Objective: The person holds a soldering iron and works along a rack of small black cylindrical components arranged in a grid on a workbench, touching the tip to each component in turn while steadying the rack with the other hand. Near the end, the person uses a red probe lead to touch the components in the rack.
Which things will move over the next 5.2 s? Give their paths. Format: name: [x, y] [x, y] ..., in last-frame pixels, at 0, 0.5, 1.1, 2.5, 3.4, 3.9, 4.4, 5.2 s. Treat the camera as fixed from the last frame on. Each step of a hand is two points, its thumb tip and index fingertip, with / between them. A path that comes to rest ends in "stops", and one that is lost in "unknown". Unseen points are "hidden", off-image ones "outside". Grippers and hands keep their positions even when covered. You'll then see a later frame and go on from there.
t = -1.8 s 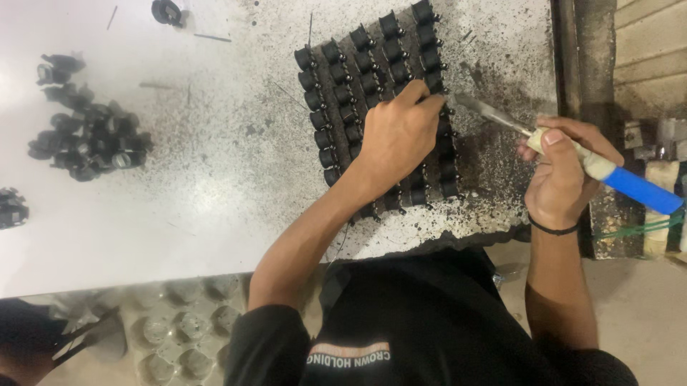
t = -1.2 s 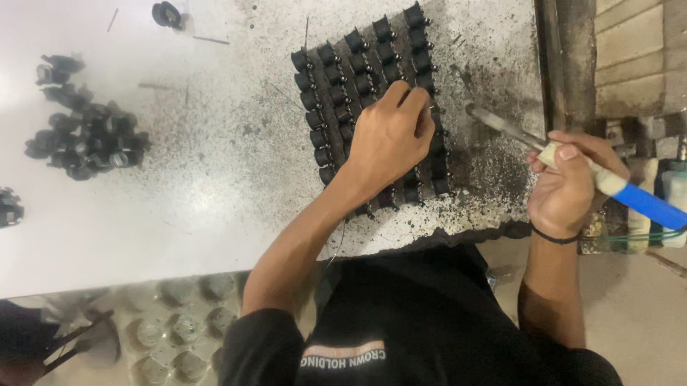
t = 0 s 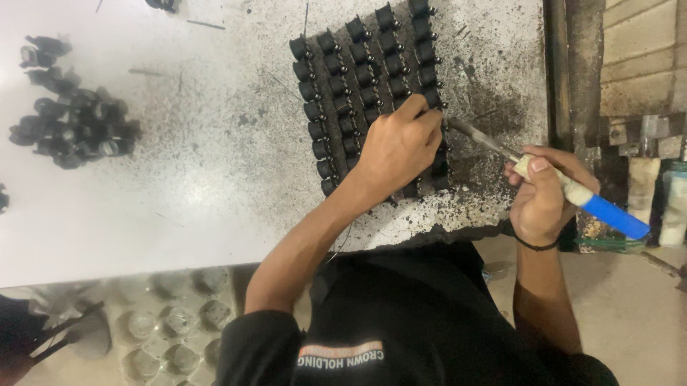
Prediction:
soldering iron with blue and cream handle: [553, 180] [553, 177] [562, 194] [564, 202] [565, 194] [568, 220] [564, 223] [563, 226]
left hand: [434, 127]/[439, 119] [432, 122]/[438, 116] [426, 130]/[430, 120] [437, 148]/[446, 139] [438, 141]/[445, 133] [432, 166]/[445, 150] [441, 167]/[451, 157] [440, 171]/[450, 159]
right hand: [543, 162]/[535, 155] [544, 160]/[538, 151] [555, 176]/[548, 165] [562, 185]/[552, 176] [558, 182]/[552, 170] [566, 204]/[557, 195] [561, 208]/[554, 198] [560, 210]/[550, 201]

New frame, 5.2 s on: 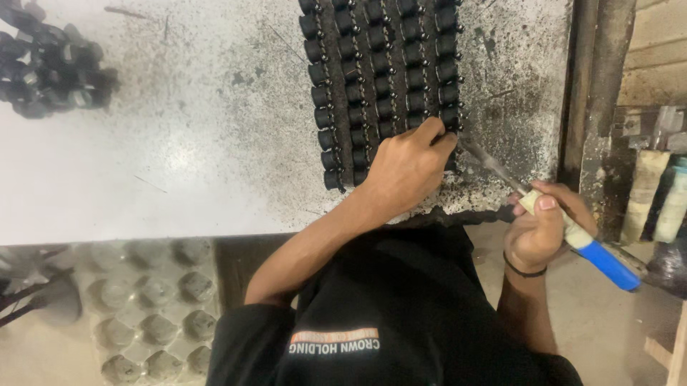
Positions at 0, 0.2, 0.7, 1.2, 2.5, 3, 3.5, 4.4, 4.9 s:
soldering iron with blue and cream handle: [552, 217] [553, 218] [564, 228] [553, 243] [544, 255] [535, 259] outside outside outside
left hand: [438, 154]/[449, 142] [441, 153]/[453, 140] [440, 147]/[450, 136] [429, 180]/[446, 160] [435, 183]/[450, 164] [436, 175]/[450, 159] [411, 191]/[409, 188] [245, 179]/[250, 176] [256, 184]/[257, 182]
right hand: [551, 201]/[541, 191] [554, 203]/[557, 191] [556, 212]/[554, 196] [549, 229]/[541, 217] [541, 238]/[548, 225] [527, 240]/[527, 224] outside unknown

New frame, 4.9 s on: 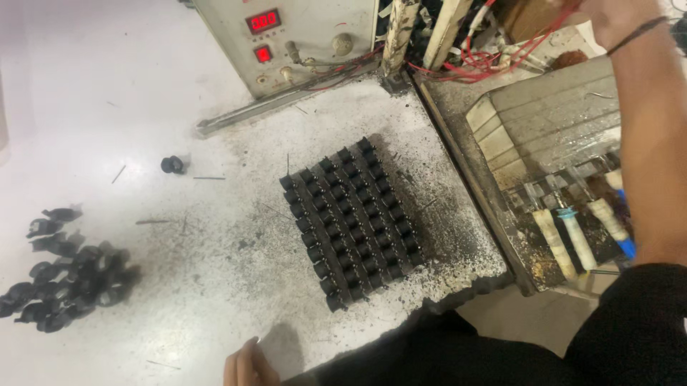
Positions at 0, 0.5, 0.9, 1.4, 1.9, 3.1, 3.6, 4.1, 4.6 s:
red test lead with cream probes: [521, 48] [644, 64] [601, 107] [526, 300] [520, 332] [488, 272] [488, 258] [481, 255] [492, 240]
thin solder wire: hidden hidden [489, 334] [367, 342] [357, 335] [410, 313] [411, 304] [414, 308] [415, 312]
left hand: [251, 343]/[253, 339] [334, 335]/[337, 326] [468, 314]/[492, 324] [507, 311]/[539, 307] [464, 342]/[482, 337] [470, 344]/[475, 335] [470, 328]/[483, 319] [474, 334]/[485, 323] [482, 328]/[492, 318]
right hand: outside/[543, 5] [631, 151]/[620, 134] [603, 260]/[591, 238] [569, 261]/[565, 246] [588, 237]/[592, 225] [444, 234]/[444, 229] [439, 229]/[439, 221] [437, 215]/[436, 210] [436, 199]/[435, 193]

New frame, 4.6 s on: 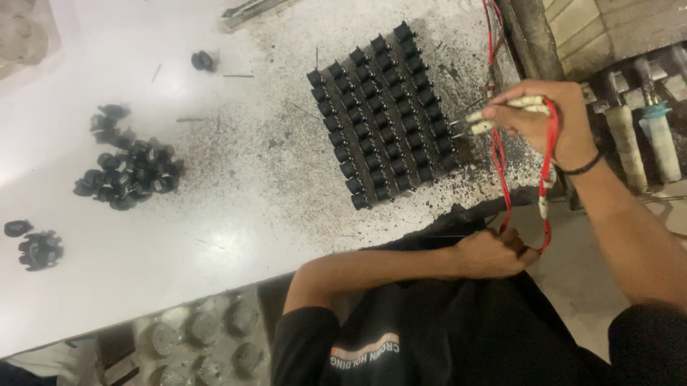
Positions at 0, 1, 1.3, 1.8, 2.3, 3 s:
red test lead with cream probes: [547, 163] [539, 137] [527, 130] [519, 121] [508, 102] [504, 83]
thin solder wire: [449, 236] [449, 244] [455, 240] [450, 241] [460, 227] [463, 226]
left hand: [518, 256]/[531, 247] [538, 268]/[542, 251] [541, 267]/[548, 247] [533, 266]/[542, 253] [533, 263]/[546, 249] [534, 266]/[544, 248]
right hand: [486, 112]/[486, 106] [472, 74]/[477, 68] [456, 67]/[460, 60] [443, 51]/[450, 45] [429, 30]/[437, 22] [417, 12]/[424, 4]

